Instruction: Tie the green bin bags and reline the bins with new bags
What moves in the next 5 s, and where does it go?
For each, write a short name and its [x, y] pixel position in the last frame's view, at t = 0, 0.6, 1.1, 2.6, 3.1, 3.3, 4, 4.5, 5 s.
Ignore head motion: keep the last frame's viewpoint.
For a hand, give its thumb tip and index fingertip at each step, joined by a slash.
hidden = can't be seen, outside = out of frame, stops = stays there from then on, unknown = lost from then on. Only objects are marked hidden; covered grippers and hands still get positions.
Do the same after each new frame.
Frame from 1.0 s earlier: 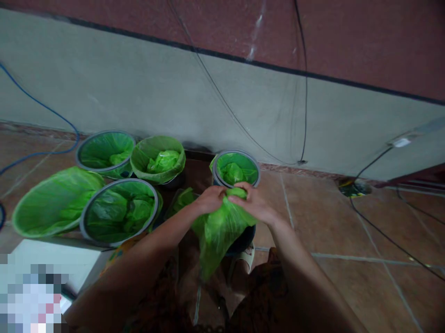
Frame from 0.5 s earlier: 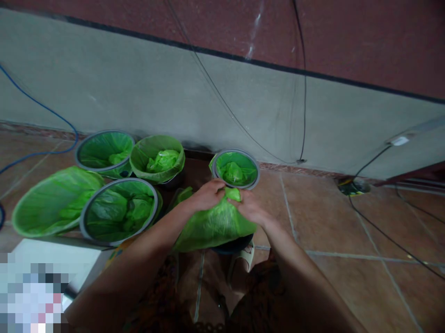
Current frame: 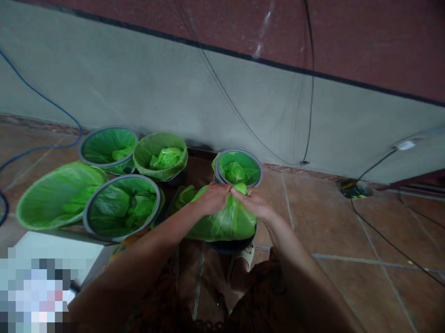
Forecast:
green drawstring bin bag: [222, 220] [218, 224] [217, 226] [237, 186] [233, 198] [225, 214] [226, 220] [227, 223] [230, 215]
left hand: [230, 194]/[232, 195] [226, 191]/[228, 185] [227, 180]/[229, 180] [221, 177]/[240, 188] unknown
right hand: [232, 191]/[234, 202] [225, 201]/[226, 182] [217, 207]/[219, 187] unknown

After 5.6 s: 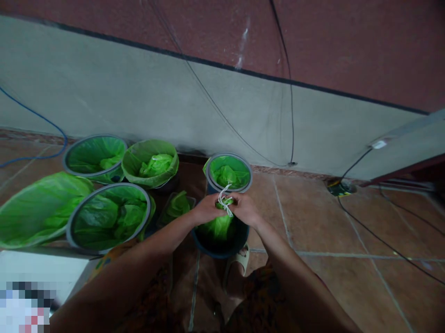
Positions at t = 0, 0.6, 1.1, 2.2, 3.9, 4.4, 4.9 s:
left hand: [227, 213]/[229, 203] [227, 205]/[222, 210] [229, 211]/[225, 215] [210, 198]/[210, 202] unknown
right hand: [229, 206]/[223, 202] [224, 195]/[224, 201] [249, 173]/[247, 178] [226, 200]/[225, 201] [240, 227]/[231, 223] [244, 214]/[240, 211] [261, 213]/[258, 212]

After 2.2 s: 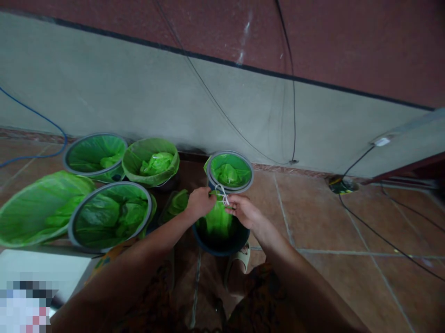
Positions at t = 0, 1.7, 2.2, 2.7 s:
green drawstring bin bag: [218, 218] [225, 218] [227, 217] [217, 221]
right hand: [227, 199]/[227, 199] [242, 225]/[233, 221] [246, 213]/[241, 210] [263, 211]/[259, 210]

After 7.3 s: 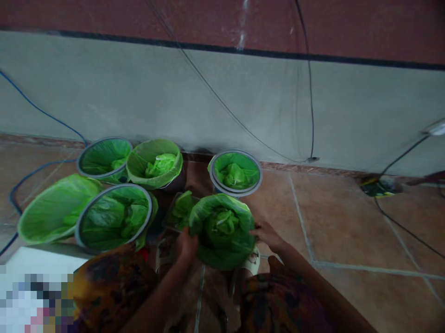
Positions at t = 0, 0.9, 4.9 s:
green drawstring bin bag: [222, 228] [218, 229] [213, 224]
dark blue bin: [222, 234] [216, 235] [210, 250]
left hand: [195, 234]/[194, 227] [186, 219]/[191, 220] unknown
right hand: [246, 232]/[247, 232] [252, 223]/[246, 227] [246, 225]/[249, 232]

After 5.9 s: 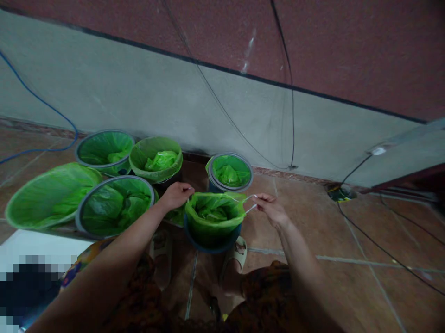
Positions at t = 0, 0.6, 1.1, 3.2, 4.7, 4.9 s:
left hand: [193, 190]/[194, 196] [233, 206]/[234, 202] [227, 189]/[225, 203] [201, 197]/[195, 205] [220, 199]/[221, 204] [218, 197]/[220, 201]
right hand: [251, 198]/[251, 200] [221, 189]/[221, 189] [226, 195]/[221, 195] [234, 196]/[233, 199] [223, 199]/[214, 190] [223, 200]/[216, 202]

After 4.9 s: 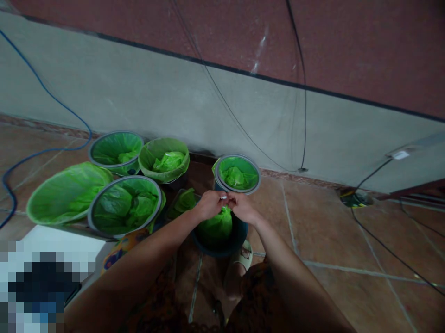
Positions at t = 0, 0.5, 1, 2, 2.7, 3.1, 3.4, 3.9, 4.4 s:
left hand: [226, 200]/[227, 205] [221, 198]/[222, 203] [222, 206]/[223, 206] [224, 204]/[228, 206] [222, 196]/[228, 191] [220, 197]/[223, 195] [213, 201]/[217, 199] [222, 219]/[221, 196] [220, 197]/[223, 203]
right hand: [230, 203]/[224, 205] [235, 200]/[232, 203] [235, 209]/[231, 212] [228, 204]/[220, 202] [222, 198]/[223, 201] [232, 197]/[229, 197] [238, 205]/[233, 197] [222, 199]/[222, 203] [221, 212]/[218, 201]

